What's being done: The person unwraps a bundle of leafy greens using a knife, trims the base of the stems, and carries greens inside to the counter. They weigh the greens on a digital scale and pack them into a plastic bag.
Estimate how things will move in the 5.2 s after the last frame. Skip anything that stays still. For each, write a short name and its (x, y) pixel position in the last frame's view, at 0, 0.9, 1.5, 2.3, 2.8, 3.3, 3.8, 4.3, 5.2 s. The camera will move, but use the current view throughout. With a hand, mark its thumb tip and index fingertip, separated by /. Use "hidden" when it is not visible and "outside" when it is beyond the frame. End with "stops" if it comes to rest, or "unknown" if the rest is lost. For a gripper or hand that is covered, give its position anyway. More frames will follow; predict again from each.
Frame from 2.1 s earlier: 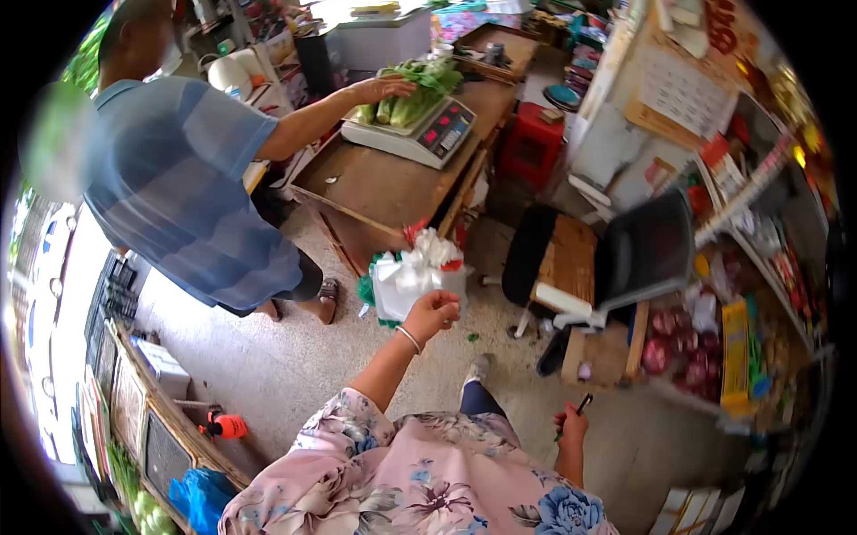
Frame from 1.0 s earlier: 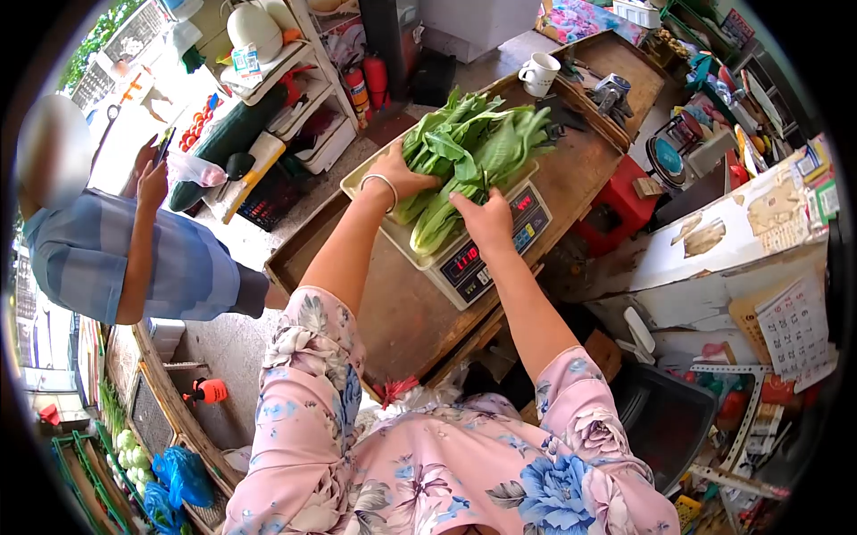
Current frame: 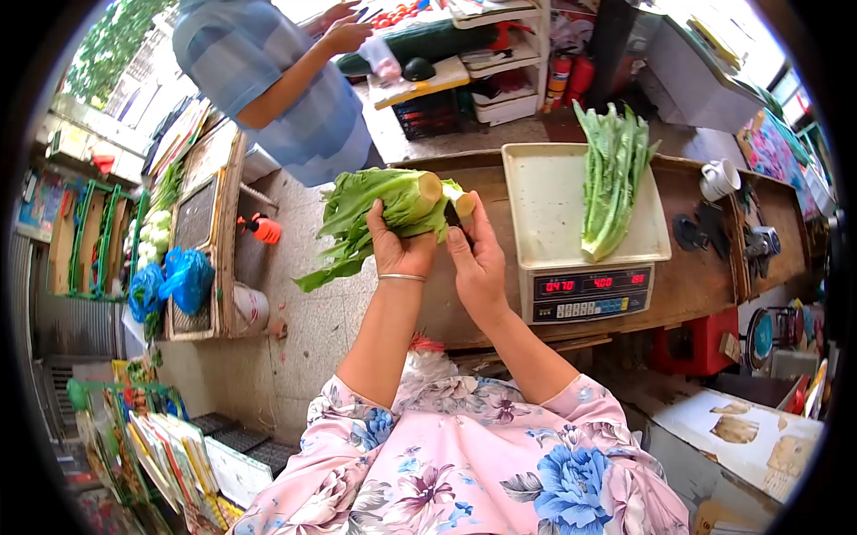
green-handled knife: (453, 217) (436, 240) (448, 253) (426, 248) (428, 247) (448, 298) (549, 363) (597, 344) (603, 224)
bunch of two thick-stemmed lettuces: (382, 211) (339, 226) (347, 221) (332, 221) (338, 224) (348, 201) (573, 171) (570, 180) (566, 180)
left hand: (377, 196)/(395, 182) (329, 219)/(341, 201) (345, 214)/(354, 199) (358, 241)/(356, 199) (365, 236)/(364, 200) (357, 216)/(367, 184) (577, 179)/(568, 188) (567, 193)/(545, 180) (575, 192)/(536, 163)
right hand: (456, 231)/(474, 196) (428, 230)/(430, 210) (451, 227)/(449, 213) (425, 224)/(415, 207) (431, 224)/(424, 206) (447, 273)/(446, 262) (553, 340)/(544, 334) (593, 332)/(589, 331) (600, 235)/(632, 219)

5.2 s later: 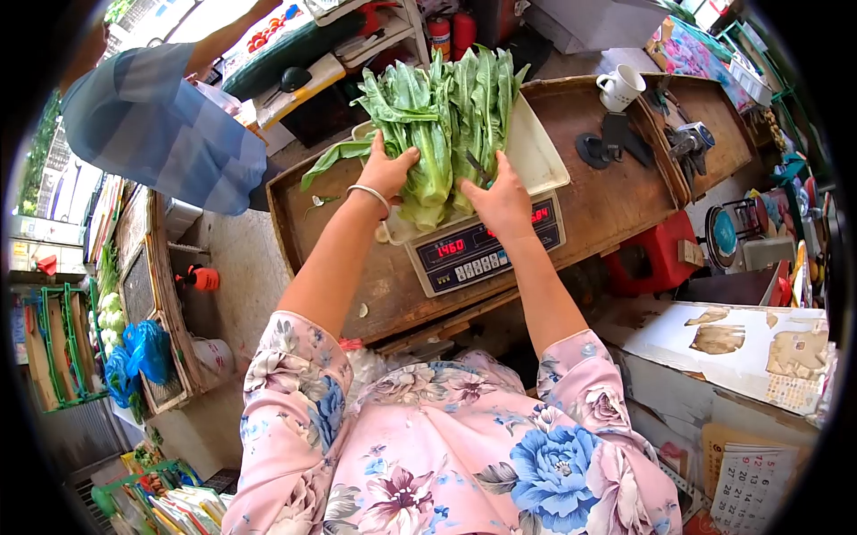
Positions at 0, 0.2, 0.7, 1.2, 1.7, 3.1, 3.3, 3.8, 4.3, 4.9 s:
green-handled knife: (479, 170) hidden hidden hidden hidden (379, 265) stops
bunch of two thick-stemmed lettuces: (415, 140) (415, 137) (433, 150) stops
green plastic bag: hidden hidden hidden hidden hidden (283, 339) (283, 339) (299, 327) (142, 357) (232, 355)
left hand: (421, 149)/(381, 135) (425, 152)/(384, 137) (402, 131)/(394, 147) (389, 121)/(386, 130) (309, 224)/(312, 223) (264, 424)/(266, 421) (279, 443)/(281, 440) (312, 459)/(314, 458) (264, 411)/(269, 404) (262, 353)/(279, 363)
right hand: (466, 184)/(503, 154) (467, 185)/(503, 146) (512, 186)/(532, 152) (497, 315)/(497, 306) (489, 307)/(485, 298) (314, 397)/(316, 394) (295, 315)/(296, 311) (326, 308)/(329, 296) (143, 300)/(150, 292) (274, 305)/(289, 305)

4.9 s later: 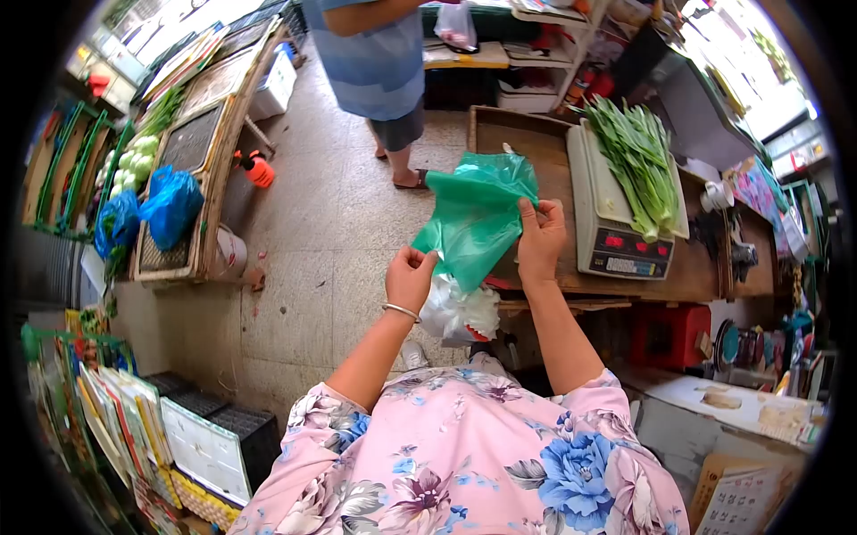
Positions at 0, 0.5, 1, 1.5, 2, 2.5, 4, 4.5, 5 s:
bunch of two thick-stemmed lettuces: (627, 167) (627, 167) (627, 167) (627, 167) (627, 167) (610, 162) (537, 148) (480, 205) (463, 209)
single long-leaf lettuce: (653, 160) (653, 160) (653, 160) (653, 160) (655, 168) (630, 156) (567, 151) (521, 175) (477, 200)
green plastic bag: (475, 214) (515, 233) (529, 232) (556, 217) (575, 273) (581, 296) (541, 221) (582, 170) (504, 214)
left hand: (430, 244)/(430, 266) (500, 252)/(502, 273) (506, 239)/(496, 231) (400, 233)/(387, 238) (501, 246)/(497, 235) (541, 306)/(540, 288) (474, 137)/(491, 139) (500, 151)/(503, 158) (421, 125)/(428, 138)
right hand: (525, 199)/(531, 208) (548, 204)/(552, 209) (548, 240)/(559, 234) (636, 218)/(636, 217) (666, 141)/(674, 158) (605, 162)/(633, 133) (547, 184)/(598, 141) (487, 236)/(494, 178) (541, 274)/(549, 262)

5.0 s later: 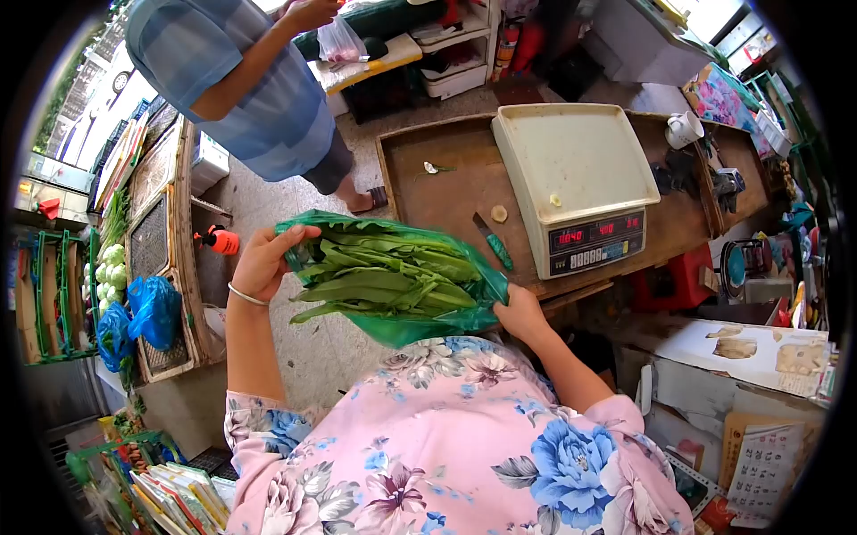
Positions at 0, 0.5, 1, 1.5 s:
bunch of two thick-stemmed lettuces: (382, 281) (318, 270) (350, 187) (388, 170)
single long-leaf lettuce: (402, 251) (347, 212) hidden hidden
green plastic bag: (408, 297) (379, 255) (393, 176) (402, 168)
left hand: (298, 227)/(314, 233) (203, 292)/(220, 290) (333, 252)/(346, 247) (371, 236)/(385, 232)
right hand: (493, 303)/(501, 284) (506, 75)/(491, 88) (421, 52)/(427, 62) (490, 257)/(499, 235)

